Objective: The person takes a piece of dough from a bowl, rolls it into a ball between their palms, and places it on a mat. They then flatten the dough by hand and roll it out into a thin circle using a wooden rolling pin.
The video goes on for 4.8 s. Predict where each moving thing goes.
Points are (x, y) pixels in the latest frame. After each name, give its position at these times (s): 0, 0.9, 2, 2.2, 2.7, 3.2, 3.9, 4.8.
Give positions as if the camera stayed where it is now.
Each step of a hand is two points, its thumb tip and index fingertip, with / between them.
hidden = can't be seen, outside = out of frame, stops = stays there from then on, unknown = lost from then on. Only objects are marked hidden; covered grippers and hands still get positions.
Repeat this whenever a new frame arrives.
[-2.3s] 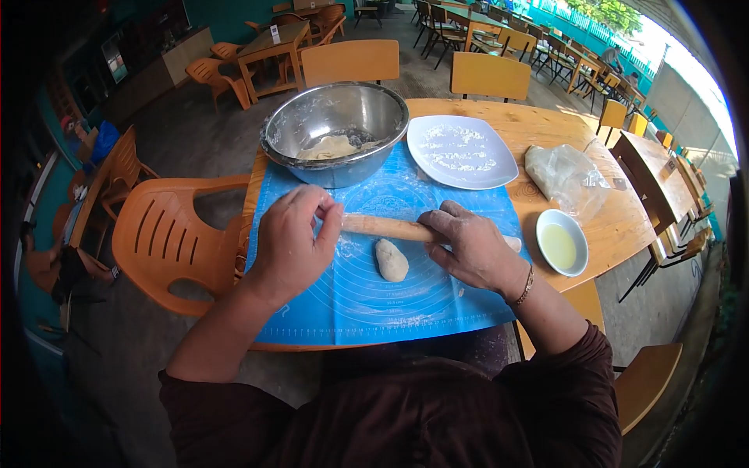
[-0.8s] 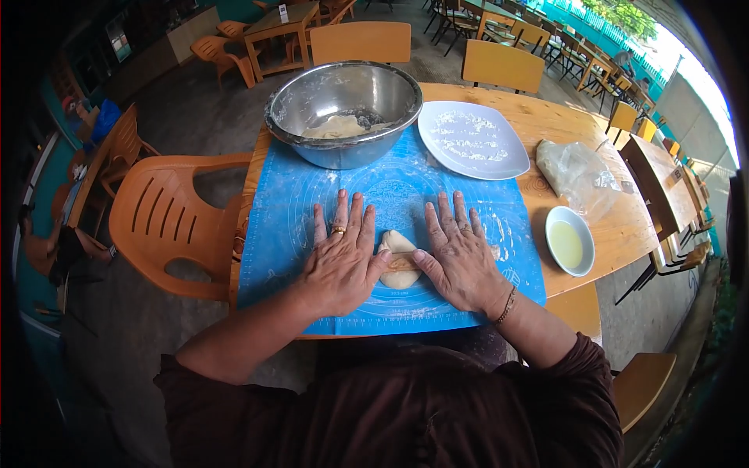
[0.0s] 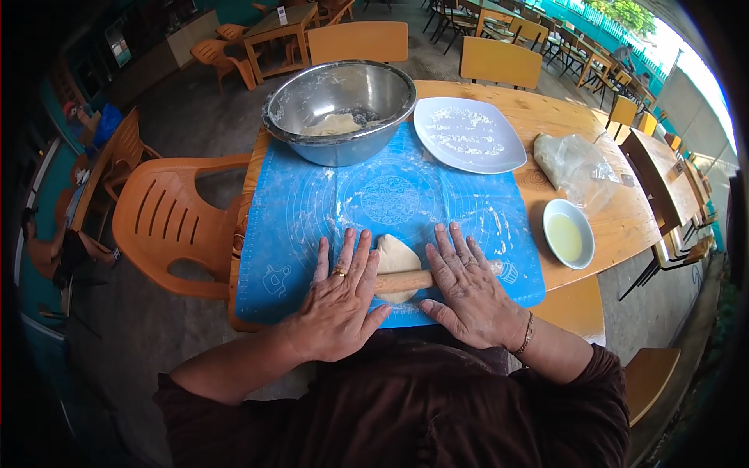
wooden rolling pin: (407, 281) (398, 238) (421, 297) (440, 278) (416, 242) (409, 236) (405, 217) (405, 265)
piece of dough: (397, 268) (394, 251) (401, 263) (411, 243) (405, 249) (406, 247) (404, 241) (404, 257)
left hand: (387, 307)/(371, 249) (383, 255)/(373, 215) (401, 263)/(394, 240) (413, 246)/(414, 223) (386, 197)/(378, 186) (389, 229)/(363, 192) (385, 195)/(355, 174) (388, 297)/(374, 246)
right hand: (424, 301)/(435, 242) (407, 233)/(418, 192) (456, 299)/(451, 282) (482, 279)/(479, 266) (447, 249)/(441, 231) (436, 228)/(443, 201) (419, 192)/(432, 154) (435, 280)/(453, 230)

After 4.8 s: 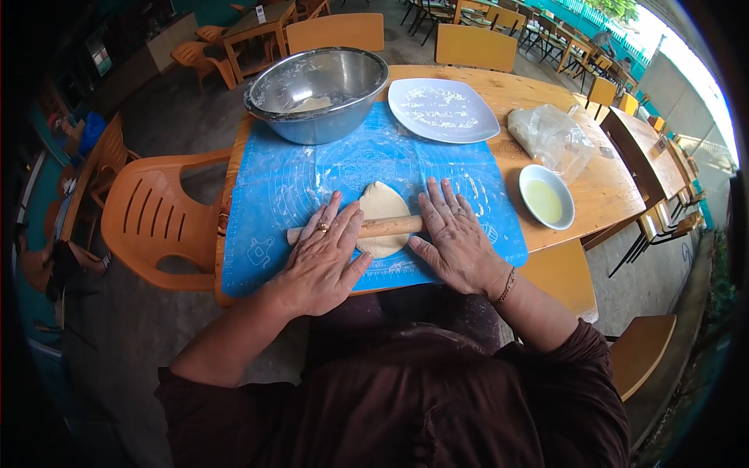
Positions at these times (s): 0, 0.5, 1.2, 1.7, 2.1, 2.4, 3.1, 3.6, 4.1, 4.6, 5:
wooden rolling pin: (384, 227) (389, 250) (370, 244) (383, 255) (385, 270) (389, 277) (500, 209) (443, 192) (380, 198) (381, 203) (376, 216)
piece of dough: (383, 221) (382, 227) (380, 230) (384, 232) (384, 236) (386, 234) (392, 242) (373, 215) (371, 217) stops
left hand: (368, 258)/(352, 212) (349, 287)/(364, 257) (335, 269)/(342, 244) (365, 298)/(362, 247) (365, 322)/(374, 272) (357, 308)/(378, 273) (404, 220)/(395, 206) (345, 209)/(338, 197) (347, 174)/(342, 158) (356, 185)/(335, 164) (352, 196)/(339, 180)
right hand: (414, 241)/(429, 193) (444, 287)/(436, 244) (432, 232)/(415, 216) (419, 266)/(423, 209) (438, 296)/(432, 235) (451, 290)/(433, 256) (543, 243)/(541, 224) (501, 222)/(494, 204) (426, 195)/(415, 184) (399, 172)/(414, 163) (401, 192)/(415, 162)

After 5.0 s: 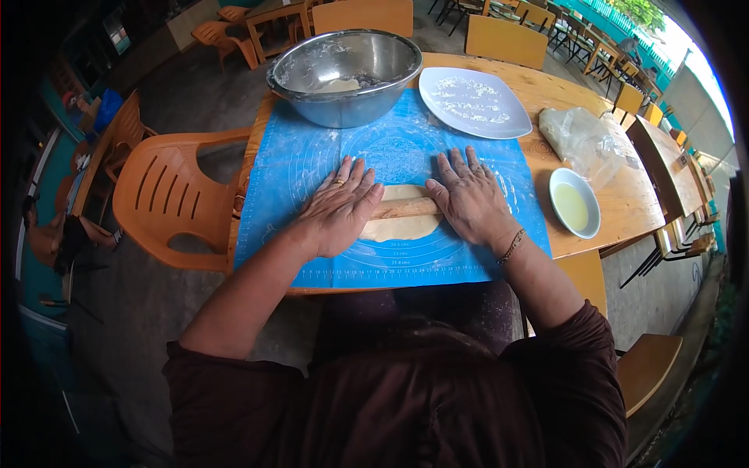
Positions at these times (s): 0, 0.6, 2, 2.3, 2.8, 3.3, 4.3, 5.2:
wooden rolling pin: (403, 208) (403, 226) (432, 280) (513, 231) (547, 173) (452, 192) (432, 207) (445, 195)
piece of dough: (398, 214) (398, 219) (398, 229) (396, 230) (464, 188) (416, 202) stops
left hand: (380, 186)/(365, 168) (377, 231)/(361, 176) (411, 212)/(409, 177) (410, 212)/(399, 196) (458, 158)/(453, 162) (370, 171)/(361, 148) (426, 169)/(407, 141) (444, 151)/(429, 121)
right hand: (430, 184)/(446, 154) (435, 222)/(460, 175) (498, 272)/(487, 255) (557, 264)/(558, 242) (565, 253)/(569, 231) (493, 238)/(495, 220) (453, 223)/(467, 192) (459, 207)/(485, 166)

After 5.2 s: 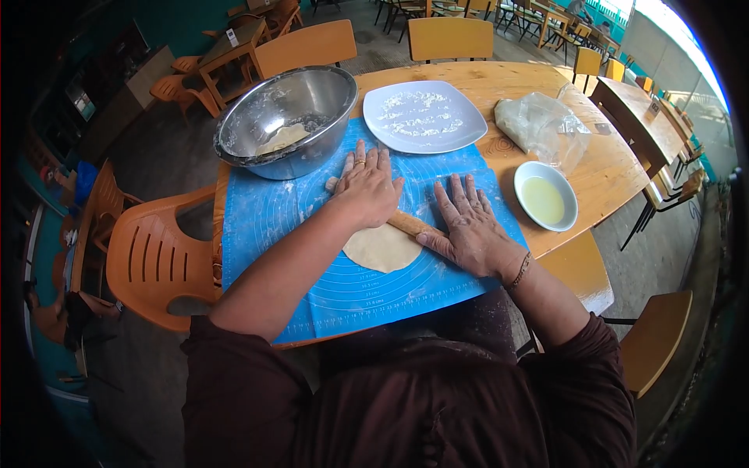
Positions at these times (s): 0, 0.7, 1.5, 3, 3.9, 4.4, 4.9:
wooden rolling pin: (407, 223) (408, 219) (454, 173) (370, 236) (378, 269) (391, 288) (372, 245)
piece of dough: (383, 236) (386, 232) (403, 236) (365, 256) (366, 263) (359, 267) (368, 263)
left hand: (398, 179)/(378, 150) (357, 192)/(352, 186) (391, 206)/(372, 178) (341, 232)/(311, 202) (375, 307)/(344, 256) (379, 350)/(368, 293) (349, 242)/(324, 209)
right hand: (420, 235)/(442, 184) (438, 234)/(441, 216) (471, 215)/(478, 218) (372, 189)/(384, 180) (396, 251)/(412, 192) (424, 298)/(434, 232) (373, 208)/(389, 165)

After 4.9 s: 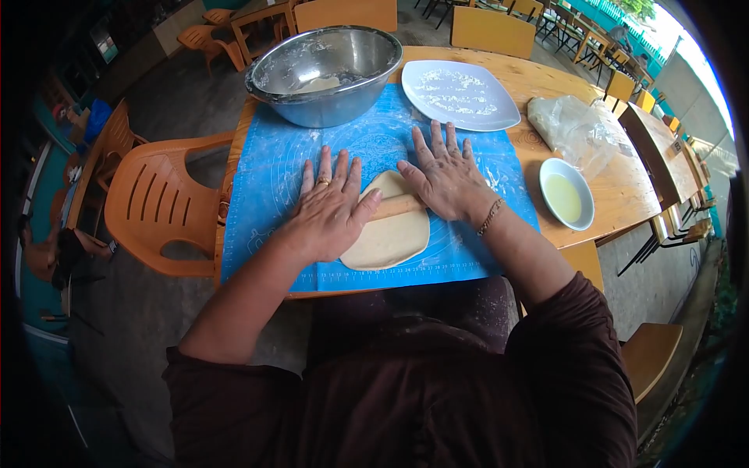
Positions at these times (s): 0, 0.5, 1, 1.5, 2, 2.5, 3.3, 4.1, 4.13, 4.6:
wooden rolling pin: (393, 206) (403, 238) (385, 196) (387, 206) (385, 219) (375, 177) (376, 195) (411, 167) (410, 167) (354, 200)
left hand: (372, 196)/(350, 161) (395, 286)/(363, 216) (367, 178)/(334, 145) (372, 203)/(333, 163) (377, 239)/(348, 180) (355, 157)/(322, 139) (362, 223)/(342, 177) (337, 276)/(342, 272) (336, 278)/(342, 273) (339, 300)/(332, 291)
right hand: (401, 167)/(422, 132) (421, 240)/(438, 180) (391, 156)/(411, 115) (392, 176)/(406, 128) (404, 210)/(418, 156) unknown

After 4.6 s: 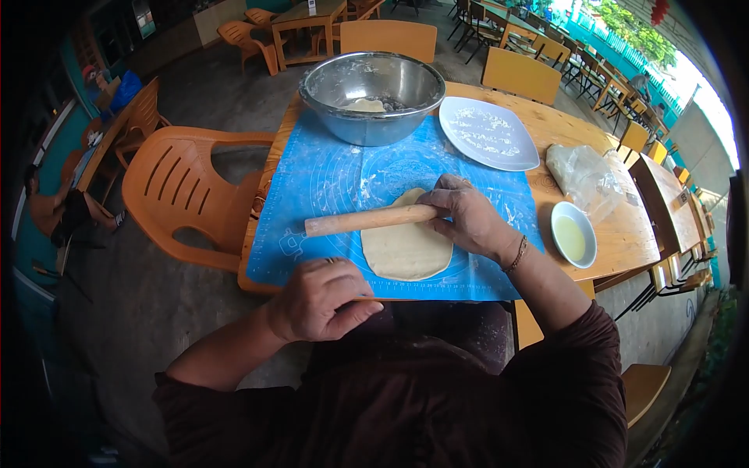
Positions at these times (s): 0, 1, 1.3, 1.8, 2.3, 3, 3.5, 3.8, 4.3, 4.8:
wooden rolling pin: (389, 216) (365, 219) (384, 229) (381, 204) (381, 204) (379, 199) stops
left hand: (370, 302)/(363, 294) (342, 218)/(312, 192) (390, 260)/(355, 204) (368, 193)/(327, 161) (373, 195)/(334, 166) (364, 178)/(331, 152) (363, 178)/(339, 156) (364, 179)/(341, 156) unknown
right hand: (434, 224)/(422, 208) (394, 184)/(399, 154) (404, 210)/(413, 169) (390, 169)/(412, 144) (389, 169)/(412, 143) (396, 157)/(416, 144) (395, 157)/(414, 151) (393, 157)/(411, 153) (392, 149)/(415, 139) (395, 148)/(417, 137)

